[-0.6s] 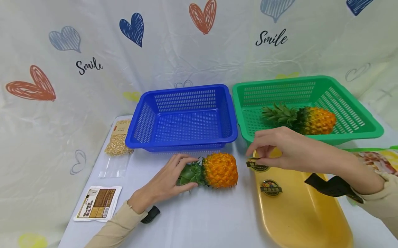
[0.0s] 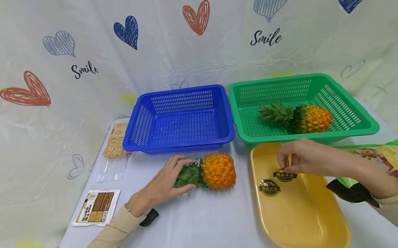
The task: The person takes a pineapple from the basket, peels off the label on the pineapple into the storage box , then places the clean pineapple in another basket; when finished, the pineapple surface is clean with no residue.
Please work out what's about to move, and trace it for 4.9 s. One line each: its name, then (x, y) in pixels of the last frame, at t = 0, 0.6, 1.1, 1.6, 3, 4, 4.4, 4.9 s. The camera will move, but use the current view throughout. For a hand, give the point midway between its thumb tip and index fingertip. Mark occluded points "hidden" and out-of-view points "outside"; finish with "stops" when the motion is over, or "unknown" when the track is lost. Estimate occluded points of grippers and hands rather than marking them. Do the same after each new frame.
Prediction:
small orange pineapple with green crown: (210, 172) (209, 172) (209, 172) (209, 172) (210, 177) (215, 177) (259, 138) (307, 83)
round black and gold sticker label: (285, 176) (290, 184) stops
left hand: (201, 174) (201, 175) (201, 175) (201, 174) (202, 179) (204, 182) (196, 159) (249, 149)
right hand: (289, 171) (293, 180) (292, 180) unknown

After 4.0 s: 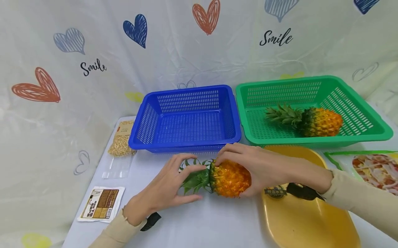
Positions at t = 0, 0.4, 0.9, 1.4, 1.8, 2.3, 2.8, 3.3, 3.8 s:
small orange pineapple with green crown: (221, 178) (268, 140) (318, 85) (319, 84) (312, 87) (309, 90) (296, 98) (294, 97) (295, 101)
left hand: (210, 183) (203, 159) (256, 151) (267, 141) (265, 132) unknown
right hand: (231, 182) (285, 147) (342, 90) (336, 84) (331, 90) (328, 94) (311, 99) (309, 96) (312, 97)

